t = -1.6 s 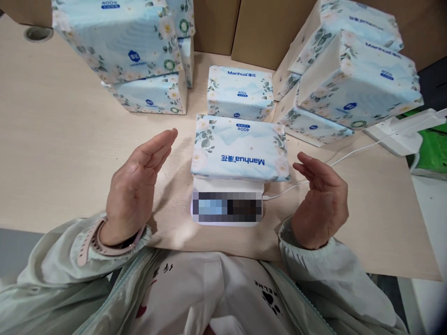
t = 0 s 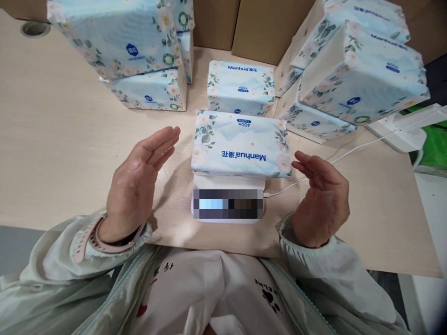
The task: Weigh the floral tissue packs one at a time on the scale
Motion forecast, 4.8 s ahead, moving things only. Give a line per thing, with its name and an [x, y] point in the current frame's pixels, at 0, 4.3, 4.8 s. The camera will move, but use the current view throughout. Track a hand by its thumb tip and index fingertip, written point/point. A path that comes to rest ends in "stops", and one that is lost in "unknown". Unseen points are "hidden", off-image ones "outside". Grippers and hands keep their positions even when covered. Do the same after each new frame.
floral tissue pack: [242, 145] outside [249, 24]
left hand: [130, 157]/[170, 130] outside unknown
right hand: [319, 191]/[312, 157] [282, 47]/outside [271, 25]/outside

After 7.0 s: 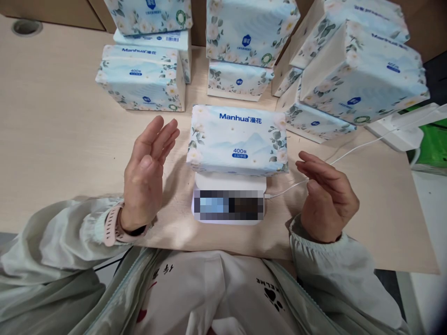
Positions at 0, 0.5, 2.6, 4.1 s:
floral tissue pack: [141, 77] [141, 77] [156, 57] [147, 87]
left hand: [145, 153]/[164, 119] [152, 151]/[169, 129] [6, 51]/[128, 72] [146, 138]/[179, 126]
right hand: [305, 179]/[307, 164] [311, 180]/[310, 164] [219, 79]/[207, 49] [334, 168]/[301, 162]

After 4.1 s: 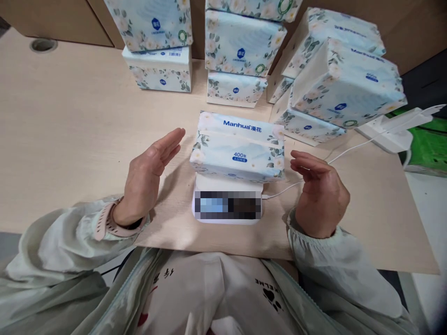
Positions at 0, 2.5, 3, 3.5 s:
floral tissue pack: [151, 24] outside [236, 143] [236, 143]
right hand: [323, 168]/[293, 163] [227, 42]/outside [301, 175]/[292, 151] unknown

